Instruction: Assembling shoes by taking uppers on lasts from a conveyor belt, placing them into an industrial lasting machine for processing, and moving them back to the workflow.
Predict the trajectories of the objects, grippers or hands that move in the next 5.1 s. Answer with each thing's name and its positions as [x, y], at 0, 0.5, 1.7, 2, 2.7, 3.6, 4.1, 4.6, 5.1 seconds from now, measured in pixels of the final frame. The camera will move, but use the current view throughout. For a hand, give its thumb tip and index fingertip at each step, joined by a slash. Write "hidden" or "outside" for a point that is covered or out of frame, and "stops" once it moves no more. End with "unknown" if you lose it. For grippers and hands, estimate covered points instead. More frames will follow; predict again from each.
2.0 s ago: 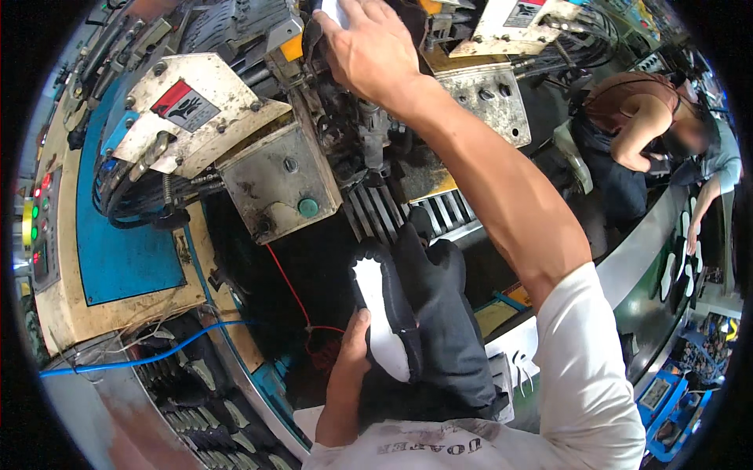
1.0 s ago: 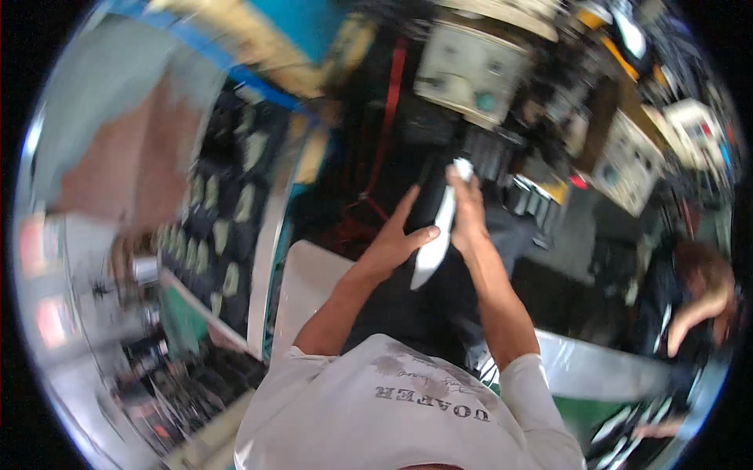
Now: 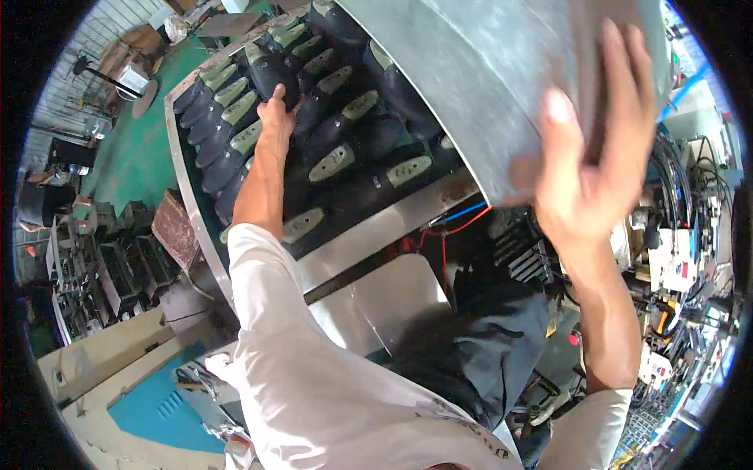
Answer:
black shoe on last with white insole: [269, 74] [263, 69] hidden hidden hidden hidden hidden [258, 64] [258, 64]
black shoe on last with white insole: hidden hidden outside [384, 468] [494, 429] [513, 384] [534, 370] [518, 336] [527, 356]
left hand: [283, 84]/[278, 88] [277, 87]/[259, 93] [520, 330]/[522, 333] [533, 333]/[529, 332] [536, 434]/[545, 431] [524, 420]/[562, 402] [551, 401]/[566, 390] [541, 309]/[541, 298] [558, 303]/[555, 294]
right hand: [562, 92]/[605, 29] [573, 120]/[623, 42] outside [388, 469]/outside [508, 440]/[506, 415] [494, 387]/[537, 390] [510, 383]/[552, 380] [497, 378]/[521, 360] [508, 387]/[532, 377]

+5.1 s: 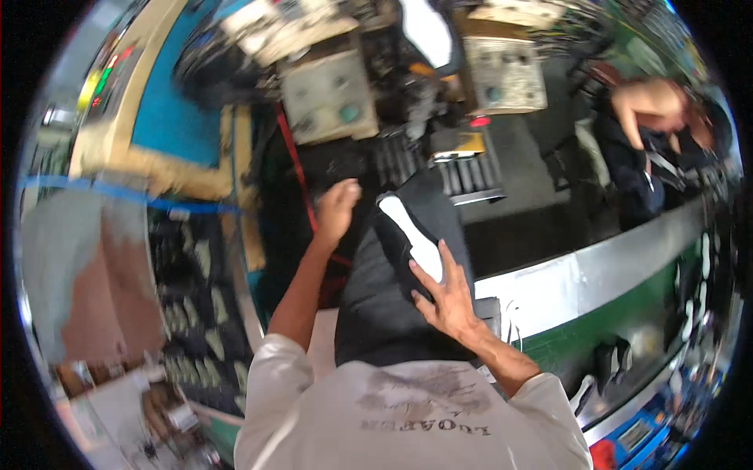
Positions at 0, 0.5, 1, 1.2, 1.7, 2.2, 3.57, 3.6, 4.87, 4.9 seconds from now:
black shoe on last with white insole: [426, 32] [422, 27] [312, 162] [328, 202] [365, 211] [391, 196] [201, 349] [197, 349] hidden hidden
black shoe on last with white insole: [411, 243] [505, 90] [432, 16] [426, 21] outside outside hidden hidden hidden hidden
left hand: [353, 187]/[354, 181] [422, 7]/[431, 14] [265, 162]/[331, 149] [294, 190]/[346, 189] [343, 194]/[381, 200] [369, 176]/[404, 189] [224, 349]/[202, 351] [218, 351]/[196, 354] [314, 250]/[320, 235] [322, 249]/[328, 234]
right hand: [419, 295]/[411, 265] [504, 146]/[505, 99] [425, 58]/[420, 22] [408, 76]/[408, 35] [399, 23]/outside outside [366, 237]/[366, 228] [376, 232]/[375, 225] [586, 370]/[590, 368] [584, 384]/[586, 383]

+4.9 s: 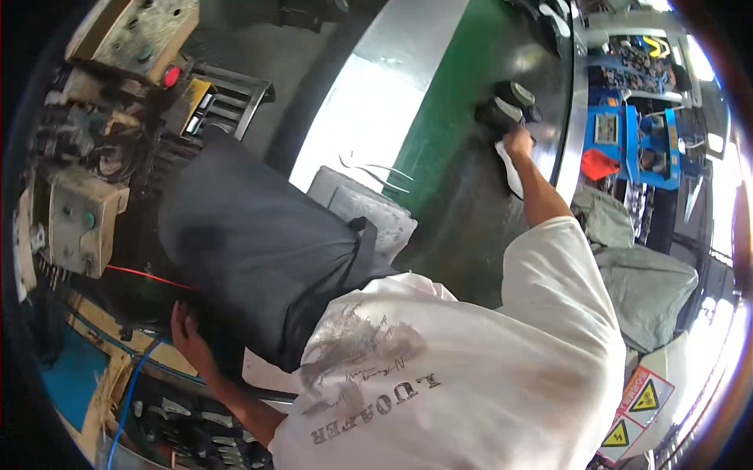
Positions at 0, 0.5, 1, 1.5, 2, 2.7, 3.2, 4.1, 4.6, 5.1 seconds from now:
black shoe on last with white insole: hidden hidden hidden hidden hidden hidden hidden [47, 264] [145, 306] [144, 267]
black shoe on last with white insole: [512, 168] [509, 163] [471, 173] [214, 251] [194, 284] [178, 279] [187, 229] hidden hidden hidden
black shoe on last with white insole: [502, 119] [500, 134] stops
left hand: [185, 319]/[177, 304] [170, 308]/[164, 293] [257, 203]/[259, 185] [166, 251]/[147, 220] [198, 311]/[150, 283] [154, 280]/[151, 270] [148, 227]/[153, 224] [51, 293]/[54, 253] [149, 325]/[140, 296] [145, 289]/[143, 264]
right hand: [507, 133]/[509, 130] [506, 176]/[525, 158] [466, 177]/[473, 171] [247, 266]/[233, 216] [248, 263]/[191, 245] [216, 294]/[161, 262] [241, 237]/[201, 250] unknown

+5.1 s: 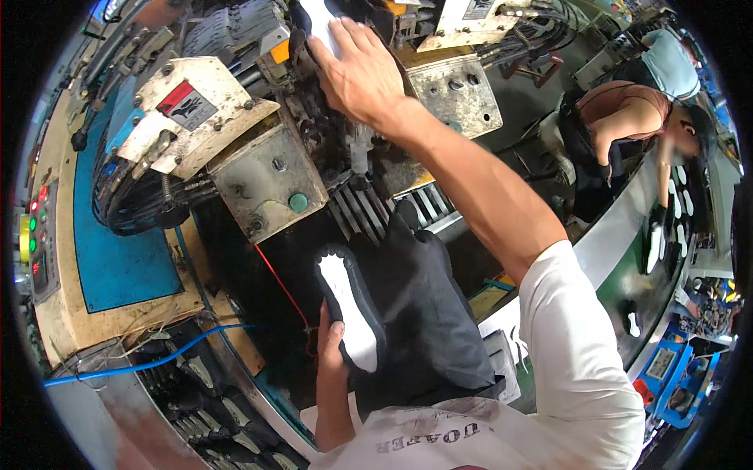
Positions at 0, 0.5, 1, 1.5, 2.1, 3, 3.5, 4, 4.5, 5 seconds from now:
black shoe on last with white insole: [351, 309] [359, 279] [302, 359] [328, 451] hidden hidden hidden hidden hidden [319, 463]
black shoe on last with white insole: [324, 23] [320, 2] [327, 22] stops
black shoe on last with white insole: [588, 379] [588, 379] [588, 379] [588, 379] [588, 379] [575, 362] [464, 397] [430, 399] [402, 372] [375, 351]
left hand: [340, 326]/[333, 294] [348, 295]/[347, 266] [311, 371]/[291, 355] [326, 446]/[321, 452] [330, 364]/[313, 344] [512, 345]/[516, 323] [438, 340]/[443, 325] [429, 401]/[425, 373] [395, 371]/[389, 350] [331, 325]/[320, 317]
right hand: [329, 69]/[315, 37] [317, 16]/outside [355, 98]/[337, 74] [475, 255]/[471, 245] [593, 382]/[598, 376] [581, 354]/[567, 342] [453, 393]/[461, 337] [434, 368]/[435, 344] [423, 362]/[417, 333] [425, 371]/[384, 376]

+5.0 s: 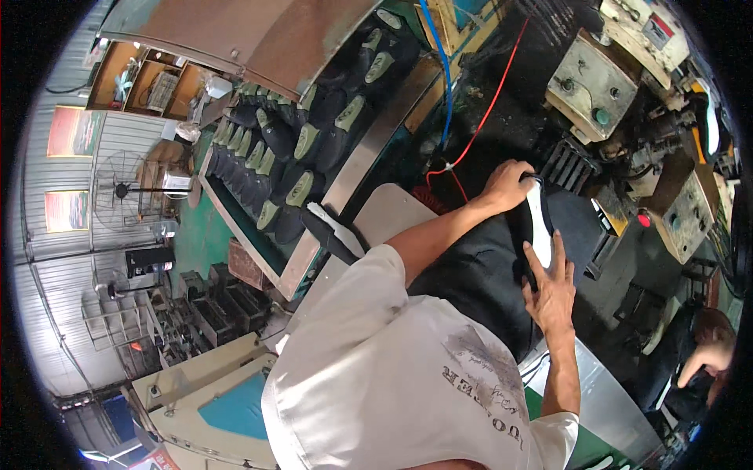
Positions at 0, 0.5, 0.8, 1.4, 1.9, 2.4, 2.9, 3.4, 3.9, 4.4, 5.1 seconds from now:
black shoe on last with white insole: [708, 123] [708, 123] [708, 123] [689, 141] [525, 164] [532, 200] [528, 201] [526, 203] [528, 203] [525, 206] [475, 185]
black shoe on last with white insole: [535, 229] [536, 225] [572, 252] [694, 203] [689, 151] [698, 165] [698, 165] [699, 132] [704, 116] hidden hidden
left hand: [533, 181]/[530, 169] [528, 173]/[527, 175] [569, 158]/[569, 161] [695, 133]/[692, 139] [515, 175]/[512, 169] [533, 211]/[511, 188] [530, 208]/[512, 192] [527, 208]/[512, 192] [521, 208]/[511, 188] [518, 213]/[498, 189] [471, 185]/[461, 174]
right hand: [533, 286]/[529, 245] [531, 279]/[530, 243] [547, 293]/[571, 268] [685, 237]/[709, 213] [671, 164]/[698, 157] [599, 183]/[595, 185] [621, 217]/[617, 217] [677, 157]/[688, 131] [695, 136]/[707, 122] unknown

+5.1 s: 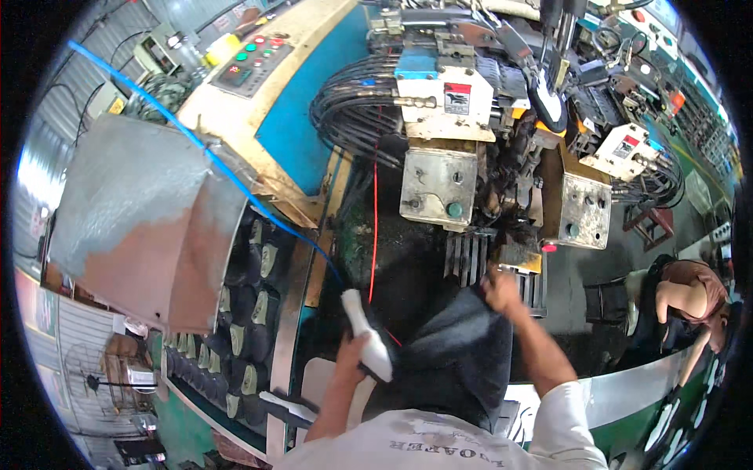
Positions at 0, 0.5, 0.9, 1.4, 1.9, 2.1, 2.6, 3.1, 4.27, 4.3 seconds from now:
black shoe on last with white insole: [368, 335] [263, 434] [296, 435] hidden hidden hidden hidden hidden [275, 428] [275, 428]
black shoe on last with white insole: hidden hidden hidden hidden outside outside outside [541, 426] [455, 359] [449, 353]
left hand: [367, 335]/[359, 327] [258, 433]/[243, 432] [290, 431]/[281, 436] [301, 346]/[292, 330] [468, 364]/[481, 355] [458, 356]/[470, 349] [504, 396]/[513, 392] [554, 380]/[571, 362] [455, 342]/[462, 325] [450, 330]/[456, 313]
right hand: [484, 281]/[491, 265] [482, 299]/[483, 288] [483, 296]/[484, 286] [529, 344]/[534, 330] outside outside outside [551, 425]/[528, 398] [462, 381]/[484, 337] [459, 378]/[477, 331]

